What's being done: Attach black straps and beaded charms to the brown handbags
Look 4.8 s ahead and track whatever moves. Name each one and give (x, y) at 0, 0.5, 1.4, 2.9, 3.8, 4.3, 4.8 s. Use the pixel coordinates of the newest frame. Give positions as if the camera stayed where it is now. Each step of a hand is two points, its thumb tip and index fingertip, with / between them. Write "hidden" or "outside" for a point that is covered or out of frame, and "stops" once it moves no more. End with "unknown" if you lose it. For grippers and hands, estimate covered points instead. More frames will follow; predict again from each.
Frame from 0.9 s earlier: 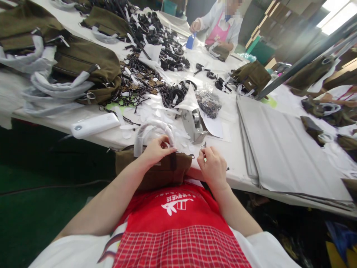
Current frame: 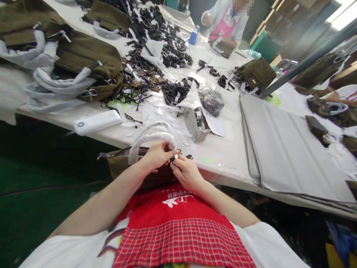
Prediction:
brown handbag with white-wrapped handles: (146, 168) (144, 168) (147, 166) (241, 146) stops
beaded charm: (180, 157) (175, 160) (173, 169) hidden hidden hidden hidden
brown handbag with white-wrapped handles: (89, 60) (89, 60) (89, 60) (77, 51) (92, 54) (100, 69) (138, 129)
left hand: (178, 150)/(172, 154) (177, 151)/(174, 153) (173, 151)/(168, 151) (66, 54)/(74, 60) (91, 55)/(88, 56) outside/(57, 3) (144, 48)/(145, 35)
right hand: (172, 165)/(170, 170) (169, 169)/(172, 172) (181, 156)/(181, 142) unknown

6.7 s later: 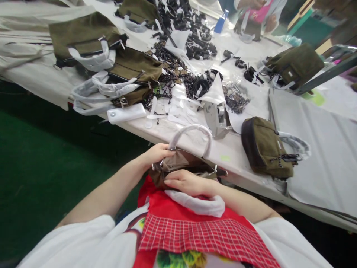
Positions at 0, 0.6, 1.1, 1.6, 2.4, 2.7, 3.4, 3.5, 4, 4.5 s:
brown handbag with white-wrapped handles: (181, 168) (180, 183) (176, 179) (177, 174) (182, 170) (175, 176) (173, 179) (170, 181) (171, 182) (171, 184)
left hand: (178, 155)/(178, 157) (185, 159)/(184, 157) (180, 157)/(180, 153) (174, 149)/(174, 147) (176, 151)/(175, 146) (179, 153)/(178, 148) (182, 160)/(183, 157) (180, 161)/(181, 159) (177, 162)/(178, 159) (169, 162)/(174, 149)
right hand: (166, 181)/(168, 189) (173, 170)/(170, 173) (190, 163)/(189, 164) (184, 180)/(180, 180) (220, 155)/(215, 154) (180, 162)/(175, 164) (181, 161)/(176, 162) unknown

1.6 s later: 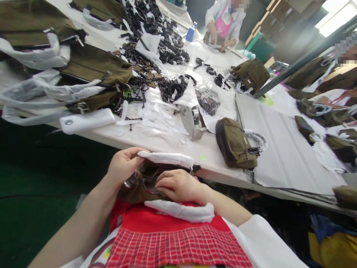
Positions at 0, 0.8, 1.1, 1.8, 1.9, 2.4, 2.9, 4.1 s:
brown handbag with white-wrapped handles: (153, 183) (159, 178) (152, 185) (150, 189) (145, 192) (148, 192) (147, 195) (141, 179)
left hand: (149, 156)/(150, 154) (151, 158)/(151, 152) (154, 159)/(154, 154) (157, 167)/(160, 163) (155, 169)/(158, 166) (151, 170)/(154, 167) (141, 172)/(147, 156) (155, 141)/(152, 150)
right hand: (162, 188)/(158, 189) (196, 156)/(191, 156) (158, 169)/(153, 172) (159, 168)/(154, 170) unknown

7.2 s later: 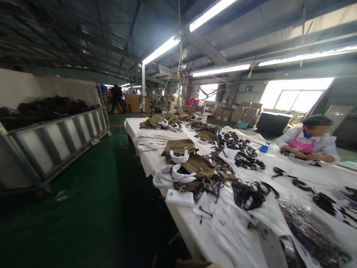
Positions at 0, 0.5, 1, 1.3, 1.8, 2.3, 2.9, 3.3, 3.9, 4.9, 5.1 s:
coiled black strap: hidden hidden hidden hidden hidden hidden hidden hidden hidden (239, 197) (232, 224)
small white wrapping paper: hidden hidden hidden hidden hidden outside outside (213, 247) (231, 194) hidden hidden

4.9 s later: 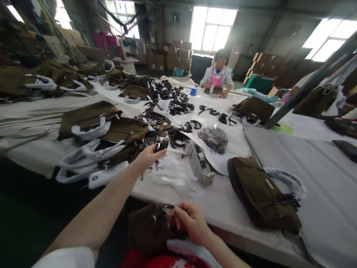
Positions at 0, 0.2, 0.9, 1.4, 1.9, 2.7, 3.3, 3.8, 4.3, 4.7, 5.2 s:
brown handbag with white-wrapped handles: (153, 229) (147, 233) (143, 242) (142, 243) (142, 242) (149, 246) (151, 249) (142, 251) (144, 250) (143, 253) (146, 258)
coiled black strap: (162, 145) (156, 172) (150, 189) (150, 188) (151, 189) (170, 196) (169, 196) (171, 210) (169, 213) stops
left hand: (167, 150)/(166, 151) (152, 169)/(156, 172) (152, 196)/(157, 184) (157, 190)/(157, 185) (160, 193)/(158, 182) (167, 201)/(171, 188) (159, 205)/(168, 198) (164, 222)/(175, 203) (163, 208)/(167, 212) (165, 220)/(164, 221) (165, 227)/(166, 235)
right hand: (175, 207)/(173, 217) (170, 211)/(169, 220) (166, 217)/(167, 224) (162, 223)/(164, 233) (161, 224)/(165, 234) (164, 219)/(171, 207) (169, 220)/(174, 200) (166, 220)/(161, 228) (163, 225)/(170, 225) (163, 244)/(164, 232) (168, 231)/(167, 236)

